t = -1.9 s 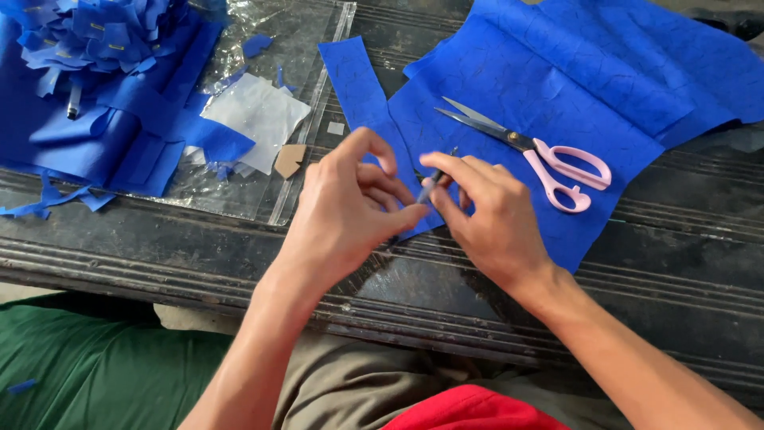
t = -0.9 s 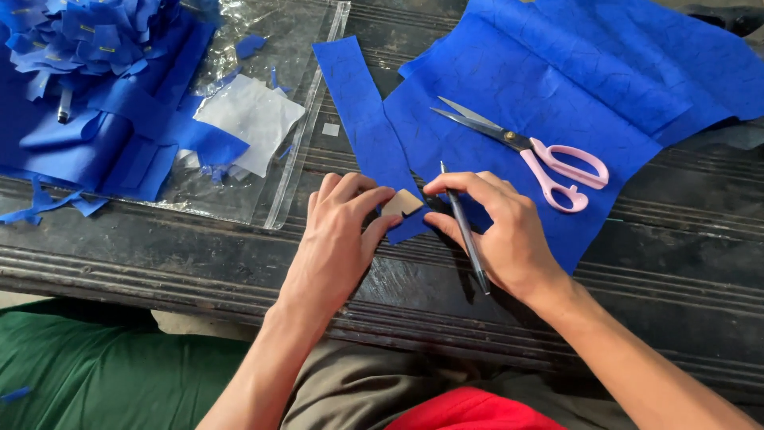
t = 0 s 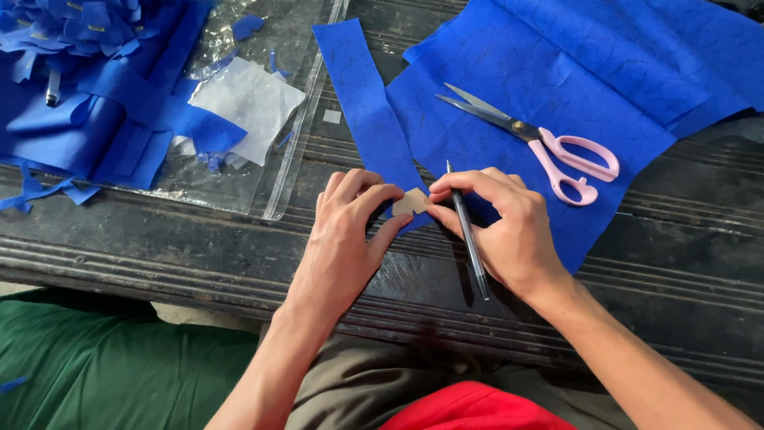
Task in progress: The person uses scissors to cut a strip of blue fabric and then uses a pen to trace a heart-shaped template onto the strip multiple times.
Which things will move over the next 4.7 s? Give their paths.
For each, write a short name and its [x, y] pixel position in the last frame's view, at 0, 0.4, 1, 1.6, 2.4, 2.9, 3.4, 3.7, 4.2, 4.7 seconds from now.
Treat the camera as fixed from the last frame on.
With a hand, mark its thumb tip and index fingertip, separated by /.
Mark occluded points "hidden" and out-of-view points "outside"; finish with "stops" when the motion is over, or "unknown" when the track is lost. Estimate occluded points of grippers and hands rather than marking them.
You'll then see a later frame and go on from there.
ballpoint pen: [467, 232] [468, 228] [464, 229] [463, 230] [511, 189] [488, 186] [485, 180] [491, 175] [490, 152] [509, 222]
left hand: [410, 215]/[403, 198] [412, 212]/[405, 195] [412, 210]/[405, 197] [414, 210]/[408, 201] [422, 202]/[400, 208] stops
right hand: [426, 210]/[434, 192] [428, 205]/[436, 188] [427, 207]/[435, 190] [424, 208]/[432, 186] [449, 181]/[448, 159] [429, 196]/[438, 177] [425, 194]/[433, 177] [426, 192]/[434, 176] [434, 198]/[445, 179] [438, 218]/[448, 203]

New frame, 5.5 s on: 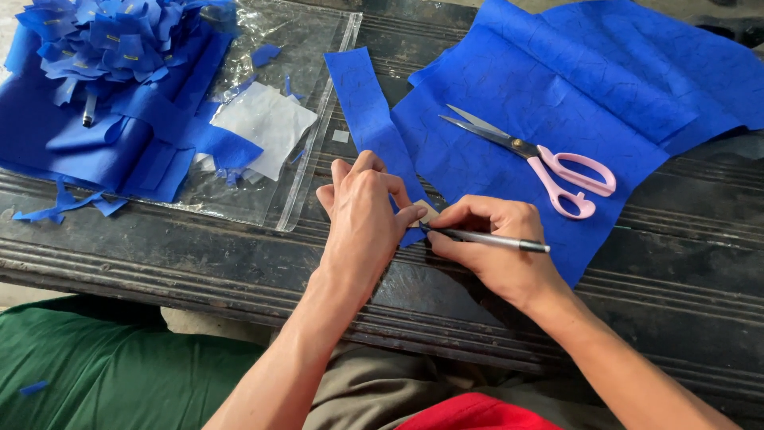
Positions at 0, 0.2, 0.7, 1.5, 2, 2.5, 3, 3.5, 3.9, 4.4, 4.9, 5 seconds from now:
ballpoint pen: [487, 238] [483, 237] [480, 242] [492, 248] [498, 246] [460, 255] [464, 254] [483, 255] [505, 228] [502, 203] [463, 148] [446, 145]
left hand: [422, 218]/[404, 218] [422, 218]/[405, 218] [423, 218]/[406, 220] [424, 217]/[406, 217] [426, 219]/[408, 217] [412, 204]/[406, 208] [415, 209]/[406, 207] [414, 211]/[410, 210] [431, 213]/[419, 205] [424, 219]/[417, 223] [428, 234]/[418, 226] [424, 233]/[415, 226]
right hand: [424, 235]/[437, 225] [421, 232]/[435, 224] [420, 232]/[435, 228] [427, 231]/[445, 232] [439, 219]/[456, 227] [401, 238]/[414, 236] [399, 235]/[415, 233] [423, 233]/[439, 234] [435, 219]/[447, 210] [436, 200]/[442, 183] [414, 191]/[411, 173] [406, 191]/[400, 181]

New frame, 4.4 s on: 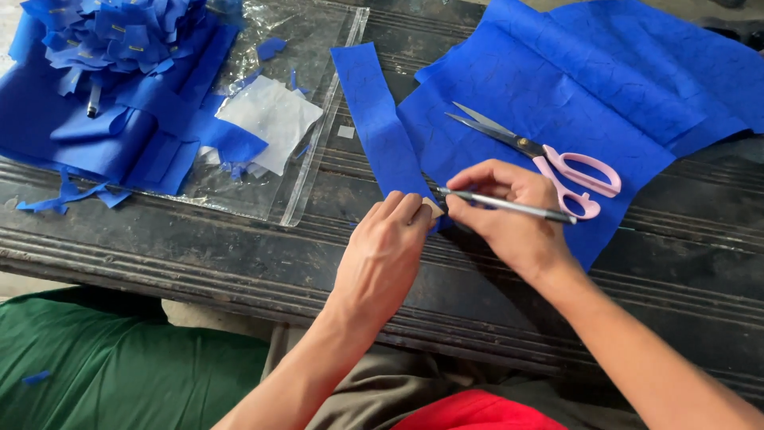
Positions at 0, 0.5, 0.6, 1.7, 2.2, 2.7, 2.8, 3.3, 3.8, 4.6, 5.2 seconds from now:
ballpoint pen: [506, 204] [468, 149] [451, 145] [468, 141] [476, 145] [494, 150] [501, 179] [485, 198] [484, 210] [445, 209] [446, 210]
small cardboard heart template: [432, 209] [429, 211] [428, 212] [429, 211] [431, 210] [428, 211] [428, 211] [418, 214] [422, 213] [410, 217] [409, 217]
left hand: [428, 218]/[421, 223] [432, 233]/[423, 226] [428, 233]/[419, 226] [406, 248]/[416, 219] [409, 247]/[415, 222] [409, 235]/[414, 227] [407, 231]/[416, 230] [412, 200]/[421, 201] [422, 206]/[421, 190] [410, 205]/[408, 188] [410, 206]/[407, 189]
right hand: [441, 200]/[447, 183] [419, 191]/[416, 173] [410, 191]/[405, 180] [434, 192]/[429, 179] [438, 194]/[436, 180] [446, 153]/[440, 152] [447, 172]/[440, 168] [424, 210]/[434, 185] [449, 186]/[428, 175] [404, 207]/[410, 209] [406, 219]/[409, 216]

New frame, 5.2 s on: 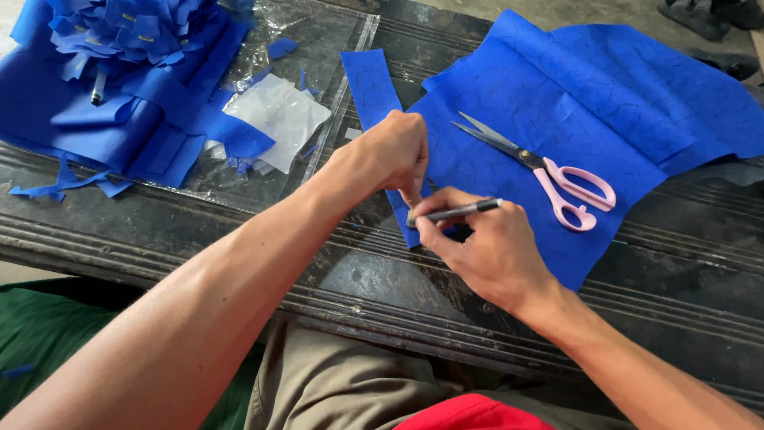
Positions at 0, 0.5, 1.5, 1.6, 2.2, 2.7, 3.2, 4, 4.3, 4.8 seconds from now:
ballpoint pen: [455, 211] [459, 211] [511, 224] [508, 226] [536, 217] [512, 224] [487, 232] [585, 196] [585, 200] [528, 269]
small cardboard heart template: [412, 219] [412, 218] [407, 194] [384, 179] [362, 181] [354, 178] hidden hidden hidden hidden
blue fabric strip: [374, 102] [374, 102] [374, 102] [374, 102] [374, 102] [374, 102] [394, 142] [445, 141] [445, 140] [401, 157]
left hand: [413, 208]/[412, 190] [415, 209]/[412, 189] [408, 207]/[410, 184] [388, 188]/[387, 168] [368, 192]/[363, 174] [363, 185]/[357, 171] [366, 181]/[382, 193] [435, 145]/[420, 150] [429, 146]/[414, 153] [399, 139]/[422, 146]
right hand: [415, 219]/[417, 216] [420, 220]/[421, 217] [476, 193]/[461, 185] [473, 204]/[468, 178] [488, 210]/[478, 197] [479, 203]/[458, 198] [433, 214]/[440, 207] [519, 158]/[538, 156] [511, 170]/[544, 159] [481, 226]/[487, 239]

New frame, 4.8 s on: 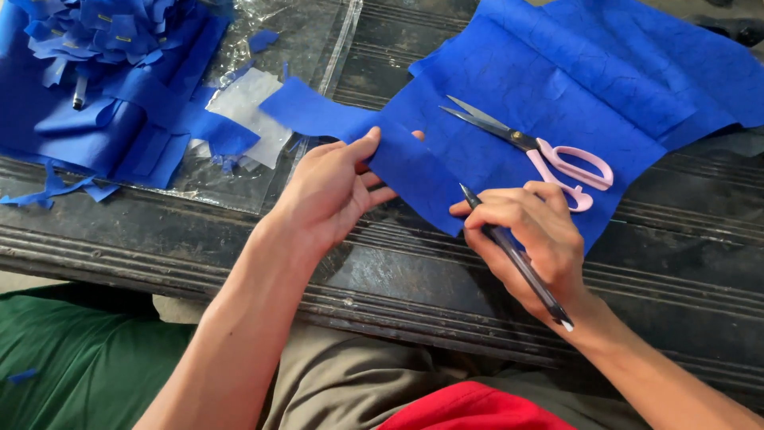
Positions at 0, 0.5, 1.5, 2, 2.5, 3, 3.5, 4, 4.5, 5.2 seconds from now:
ballpoint pen: [516, 257] [517, 262] [527, 220] [519, 218] [506, 224] [503, 242] [528, 192] [501, 212] [498, 212] [496, 217]
blue fabric strip: [384, 147] [397, 140] [386, 119] [396, 149] [388, 155] [391, 158] [384, 173] [388, 169] stops
left hand: [381, 129]/[407, 135] [389, 115]/[414, 124] [365, 88]/[394, 90] [411, 167]/[410, 147] [406, 178]/[399, 166] [369, 144]/[361, 155] [415, 208]/[395, 162] [405, 198]/[391, 156] stops
right hand: [467, 215]/[473, 228] [468, 223]/[473, 230] [497, 184]/[478, 170] [461, 197]/[461, 177] [461, 212]/[452, 192] [464, 229]/[447, 212] [502, 169]/[465, 176] [440, 205]/[443, 197] [436, 203]/[441, 203] [438, 205]/[447, 205]

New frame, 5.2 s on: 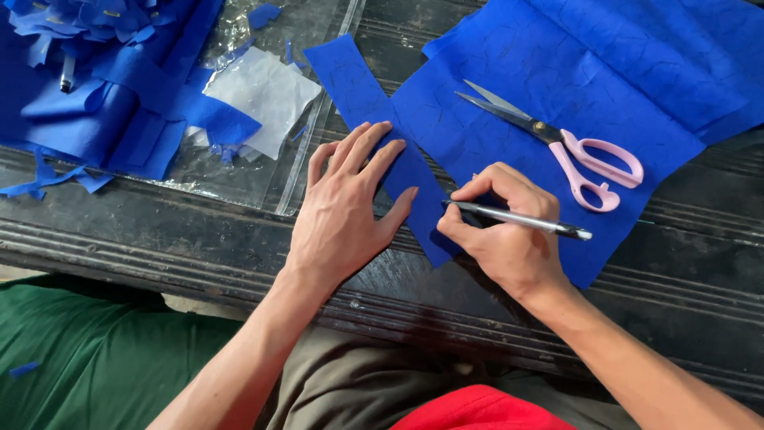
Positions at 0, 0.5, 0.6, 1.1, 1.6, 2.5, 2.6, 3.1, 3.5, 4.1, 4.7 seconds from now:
left hand: [413, 189]/[402, 146] [413, 189]/[402, 147] [413, 189]/[402, 147] [412, 189]/[402, 148] [411, 188]/[402, 147] [410, 189]/[403, 147] [411, 190]/[403, 148] [412, 190]/[402, 147] [410, 191]/[402, 147] [403, 196]/[415, 155] [396, 194]/[411, 167]
right hand: [453, 204]/[463, 204] [451, 204]/[459, 207] [451, 205]/[457, 208] [445, 205]/[454, 210] [445, 203]/[452, 208] [452, 201]/[458, 203] [448, 202]/[456, 204] [449, 200]/[456, 202] [449, 200]/[455, 202] [454, 197]/[460, 197] [436, 211]/[440, 207]

